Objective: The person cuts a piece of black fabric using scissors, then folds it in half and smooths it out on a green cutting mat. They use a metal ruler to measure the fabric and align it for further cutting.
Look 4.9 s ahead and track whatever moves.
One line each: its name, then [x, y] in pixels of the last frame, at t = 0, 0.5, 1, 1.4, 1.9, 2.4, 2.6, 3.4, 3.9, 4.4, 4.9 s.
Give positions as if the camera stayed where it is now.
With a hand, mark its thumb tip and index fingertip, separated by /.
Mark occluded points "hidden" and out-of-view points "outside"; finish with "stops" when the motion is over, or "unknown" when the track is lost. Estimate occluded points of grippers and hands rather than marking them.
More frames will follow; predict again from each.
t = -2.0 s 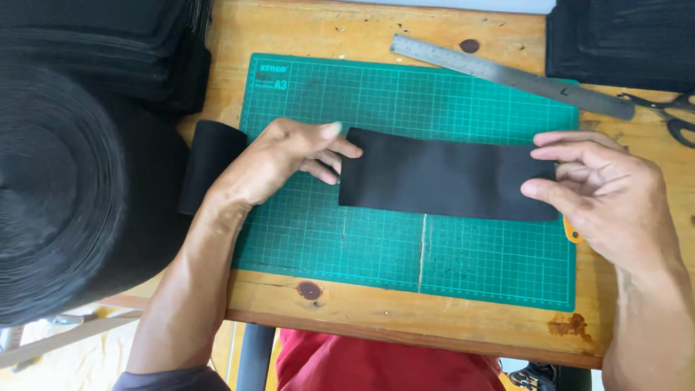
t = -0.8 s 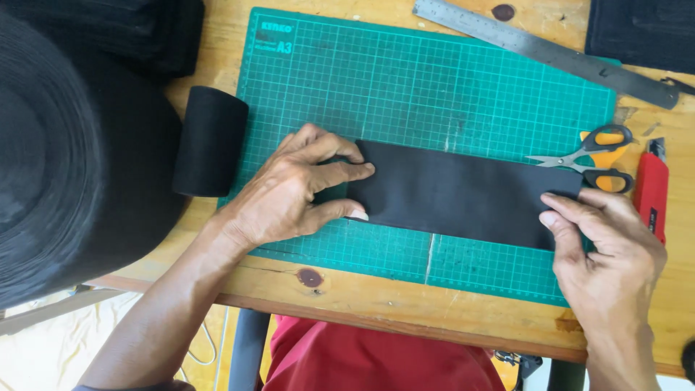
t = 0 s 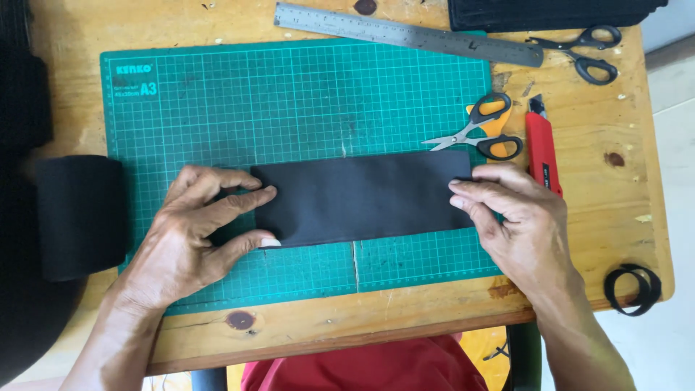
black fabric strip: [364, 199] [363, 199] [364, 199] [367, 199] [394, 191] [397, 194] [399, 189] [399, 189] [397, 190] [380, 197] [376, 199]
small black-handled scissors with silver blades: [476, 133] [476, 133] [476, 133] [476, 133] [476, 133] [476, 133] [493, 113] [513, 112] stops
red utility knife: [542, 150] [542, 150] [542, 150] [542, 150] [542, 150] [542, 150] [552, 121] [581, 151] stops
flat orange plastic tool: [493, 136] [493, 136] [493, 136] [493, 136] [493, 136] [493, 136] [499, 117] [527, 136] stops
left hand: [272, 245]/[273, 193] [271, 246]/[274, 193] [271, 246]/[274, 193] [271, 244]/[276, 191] [410, 215]/[410, 186] [433, 220]/[451, 187] [433, 223]/[464, 192] [442, 231]/[464, 189] [443, 230]/[469, 185] [414, 230]/[434, 188] [322, 233]/[341, 191]
right hand: [457, 196]/[454, 182] [482, 206]/[452, 193] [462, 215]/[455, 194] [458, 222]/[454, 194] [460, 220]/[458, 193] [490, 181]/[470, 153] [490, 162]/[487, 120] [477, 220]/[468, 183] [459, 222]/[467, 184] stops

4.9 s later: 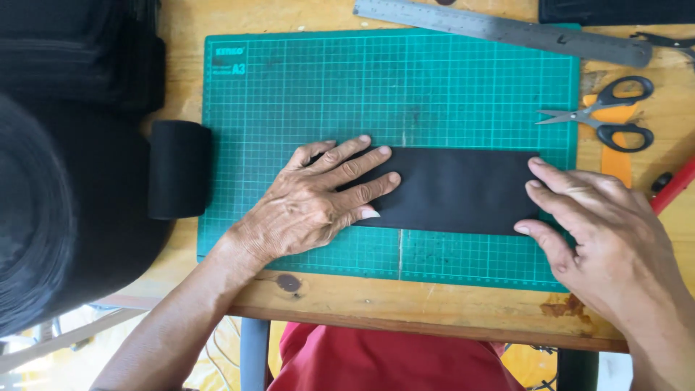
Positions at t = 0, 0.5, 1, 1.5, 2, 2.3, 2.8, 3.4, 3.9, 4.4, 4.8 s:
black fabric strip: [429, 190] [425, 189] [429, 189] [425, 188] [427, 191] [426, 191] [421, 189] [427, 191] [440, 203] [424, 212] [481, 207]
left hand: [371, 215]/[395, 177] [337, 212]/[363, 182] [383, 213]/[371, 182] [372, 223]/[369, 182] [337, 221]/[338, 186] [321, 221]/[327, 192] [312, 220]/[320, 190] [318, 222]/[318, 193] [359, 183]/[345, 160] [360, 151]/[360, 119] [315, 178]/[317, 173]
right hand: [522, 224]/[528, 190] [520, 220]/[528, 185] [520, 225]/[527, 187] [520, 225]/[529, 183] [523, 220]/[532, 186] [523, 221]/[530, 182] [526, 223]/[532, 181] [521, 215]/[540, 171] [494, 120]/[474, 120] [423, 221]/[430, 169] [507, 255]/[553, 184]

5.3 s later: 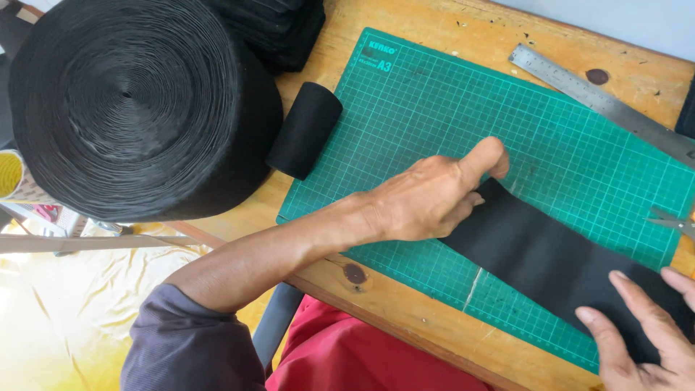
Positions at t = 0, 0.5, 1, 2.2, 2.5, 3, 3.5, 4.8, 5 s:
black fabric strip: [559, 269] [562, 244] [544, 240] [532, 240] [529, 239] [529, 238] [528, 242] [528, 236] [528, 234]
left hand: [473, 199]/[494, 179] [450, 194]/[468, 180] [438, 212]/[451, 186] [420, 227]/[437, 186] [419, 230]/[435, 187] [421, 217]/[434, 186] [420, 216]/[433, 186] [423, 225]/[442, 188] [421, 225]/[444, 187]
right hand: [583, 303]/[620, 276] [645, 277]/[647, 262] [611, 286]/[635, 269] [597, 295]/[622, 275] [598, 293]/[619, 275] [595, 288]/[623, 273] [605, 295]/[624, 279] [609, 288]/[625, 271] [611, 287]/[625, 268]

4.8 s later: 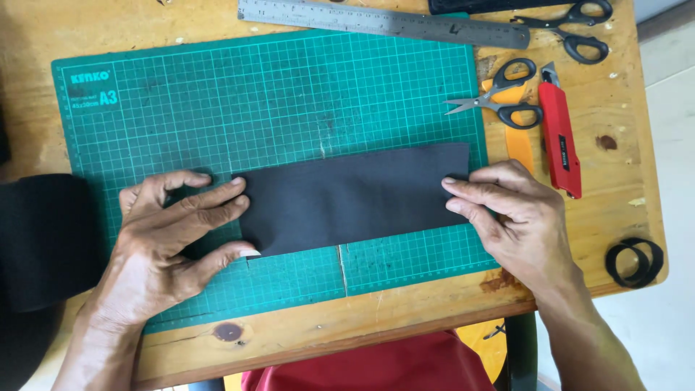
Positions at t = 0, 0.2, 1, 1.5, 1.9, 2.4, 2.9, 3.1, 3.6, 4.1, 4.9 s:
black fabric strip: [355, 200] [354, 198] [348, 205] [343, 202] [350, 196] [344, 198] [339, 200] [339, 199] [342, 198] [333, 206] [331, 208]
left hand: [253, 252]/[246, 205] [253, 253]/[246, 204] [241, 267]/[239, 218] [223, 263]/[227, 219] [223, 252]/[226, 215] [226, 254]/[224, 213] [225, 251]/[223, 214] [226, 253]/[222, 215] [229, 260]/[227, 218] [236, 262]/[230, 217] [232, 258]/[231, 215]
right hand: [448, 200]/[449, 180] [449, 198]/[447, 178] [414, 244]/[381, 215] [396, 224]/[394, 206] [410, 223]/[409, 203] [402, 226]/[401, 207] [396, 225]/[394, 208] [397, 228]/[394, 209] [415, 246]/[366, 204] [345, 240]/[331, 207] [351, 222]/[278, 224]

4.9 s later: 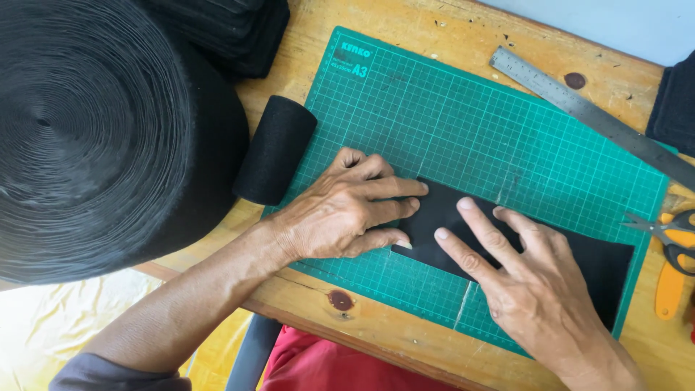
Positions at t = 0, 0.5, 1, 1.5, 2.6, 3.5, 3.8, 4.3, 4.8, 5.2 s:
black fabric strip: [513, 248] [512, 247] [516, 248] [516, 250] [521, 253] [523, 251] [547, 260] [530, 249] [531, 253] [535, 254]
metal ruler: [603, 122] [603, 122] [603, 122] [603, 122] [603, 122] [603, 122] [603, 122] [603, 122] [591, 121] [661, 155]
left hand: [409, 243]/[417, 208] [410, 244]/[421, 208] [413, 243]/[425, 209] [410, 245]/[425, 211] [411, 255]/[426, 213] [411, 251]/[429, 212] [561, 277]/[540, 254] [607, 302]/[617, 282] [602, 298]/[602, 283] [610, 308]/[608, 282]
right hand: [500, 266]/[441, 234] [515, 289]/[496, 253] [580, 302]/[573, 277] [605, 316]/[597, 285] [605, 318]/[584, 293] [620, 312]/[596, 288] [615, 314]/[597, 285] [616, 317]/[600, 285] [668, 185]/[686, 173] outside

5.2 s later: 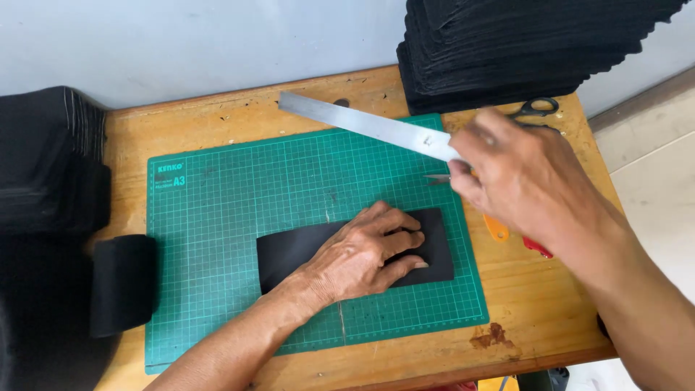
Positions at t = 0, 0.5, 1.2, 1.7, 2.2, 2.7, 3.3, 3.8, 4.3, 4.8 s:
metal ruler: [400, 134] [418, 204] [428, 223] [428, 218] [427, 217] [429, 217] stops
left hand: [423, 264]/[421, 242] [410, 249]/[409, 242] [432, 274]/[430, 226] [433, 273]/[431, 225] [435, 273]/[432, 222] stops
right hand: [454, 158]/[462, 146] [429, 289]/[437, 264] [463, 225]/[459, 204] [443, 315]/[457, 299] stops

